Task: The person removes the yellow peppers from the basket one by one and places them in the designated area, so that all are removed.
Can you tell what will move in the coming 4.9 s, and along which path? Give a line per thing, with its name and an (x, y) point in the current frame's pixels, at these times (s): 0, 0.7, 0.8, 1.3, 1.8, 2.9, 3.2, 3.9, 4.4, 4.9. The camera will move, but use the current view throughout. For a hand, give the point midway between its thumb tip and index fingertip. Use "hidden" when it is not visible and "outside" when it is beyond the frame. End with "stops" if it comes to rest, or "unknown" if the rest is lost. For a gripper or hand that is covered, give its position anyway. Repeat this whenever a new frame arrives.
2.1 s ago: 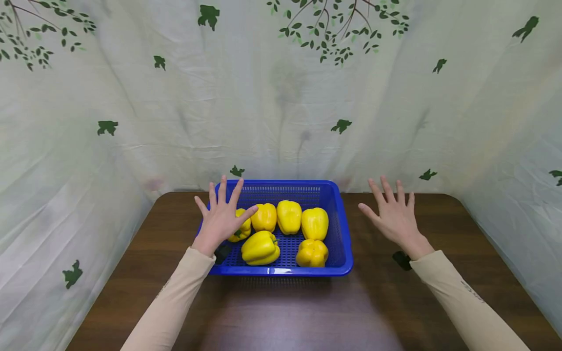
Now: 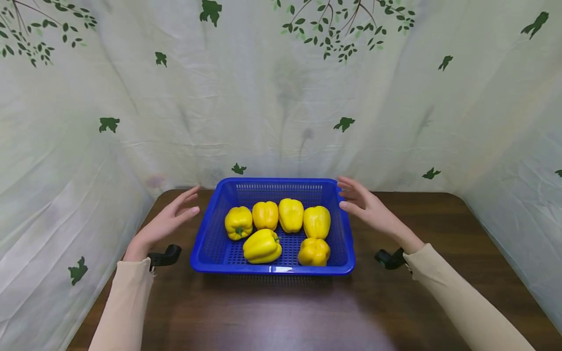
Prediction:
yellow bell pepper: (314, 253) (314, 253) (314, 253) (314, 253) (314, 253) (309, 251) (309, 252) (310, 251) (309, 238) (313, 226)
left hand: (191, 198) (203, 209) stops
right hand: (332, 190) (306, 197) (303, 201) (299, 220) (296, 235) (296, 248) (295, 246) (296, 245) (300, 224) (307, 211)

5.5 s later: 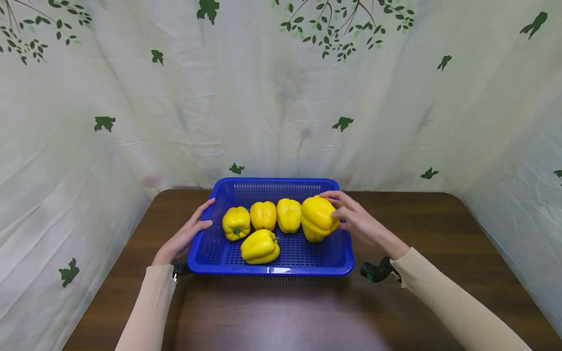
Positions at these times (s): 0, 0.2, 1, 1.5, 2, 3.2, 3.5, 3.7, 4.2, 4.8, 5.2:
yellow bell pepper: (320, 215) (324, 212) (345, 201) (356, 198) (366, 200) (363, 213) stops
right hand: (317, 204) (323, 201) (344, 191) (353, 188) (363, 191) (358, 203) (356, 205) (356, 205) (358, 206) stops

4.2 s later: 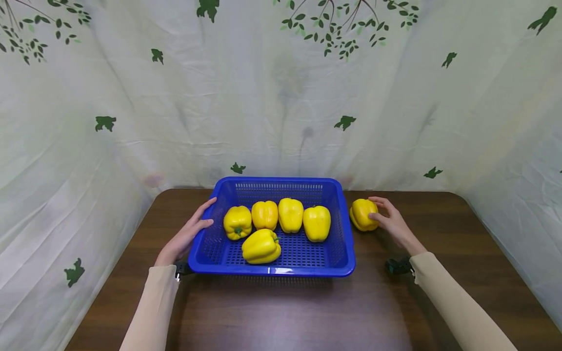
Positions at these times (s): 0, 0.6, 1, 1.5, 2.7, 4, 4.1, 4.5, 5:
right hand: (361, 206) (362, 205) (364, 204) (364, 196) (327, 190) (304, 199) (304, 199) (300, 207) (297, 215)

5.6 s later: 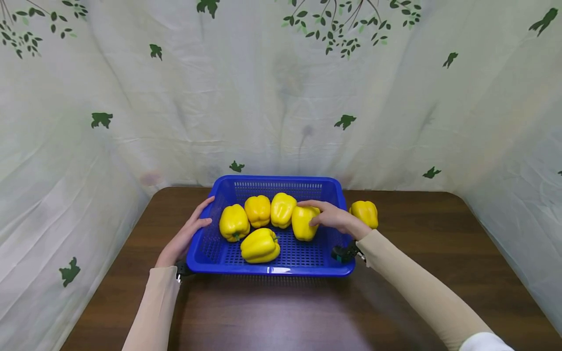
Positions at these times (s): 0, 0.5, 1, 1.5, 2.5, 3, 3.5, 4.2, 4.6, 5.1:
yellow bell pepper: (306, 223) (305, 222) (308, 213) (312, 209) (330, 202) (343, 200) (358, 199) (379, 204) (388, 204) (396, 207)
right hand: (296, 215) (295, 212) (300, 202) (304, 195) (326, 188) (340, 186) (355, 184) (376, 189) (386, 189) (393, 192)

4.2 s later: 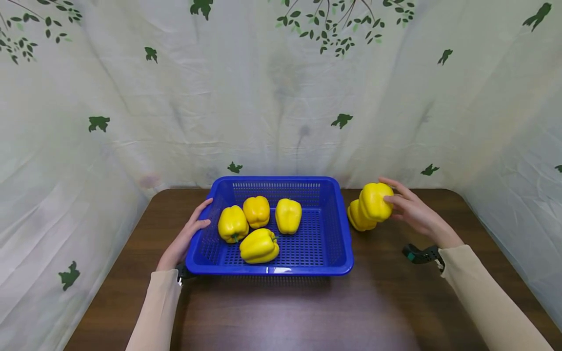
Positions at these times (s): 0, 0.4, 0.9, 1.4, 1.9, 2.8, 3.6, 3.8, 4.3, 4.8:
yellow bell pepper: (376, 202) (385, 202) (393, 205) (392, 209) (389, 213) stops
right hand: (374, 187) (384, 187) (391, 190) (390, 196) (385, 200) (388, 198) (391, 187) (385, 185) (363, 186) (340, 185)

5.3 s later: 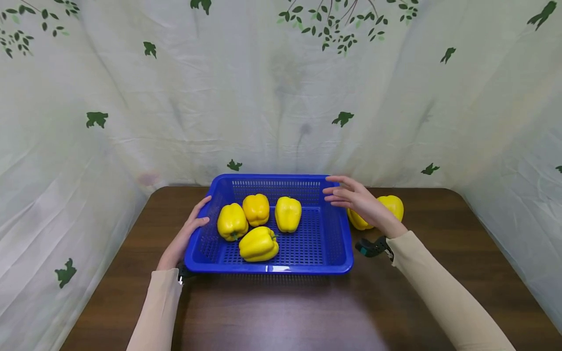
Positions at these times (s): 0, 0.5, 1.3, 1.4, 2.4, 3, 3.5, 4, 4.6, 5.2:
yellow bell pepper: (288, 214) (288, 214) (288, 214) (288, 214) (288, 215) (287, 214) (285, 207) (286, 198) (293, 197) (312, 192)
right hand: (322, 184) (306, 187) (291, 191) (290, 193) (277, 203) (278, 206) (277, 199) (279, 189) (288, 187) (308, 181)

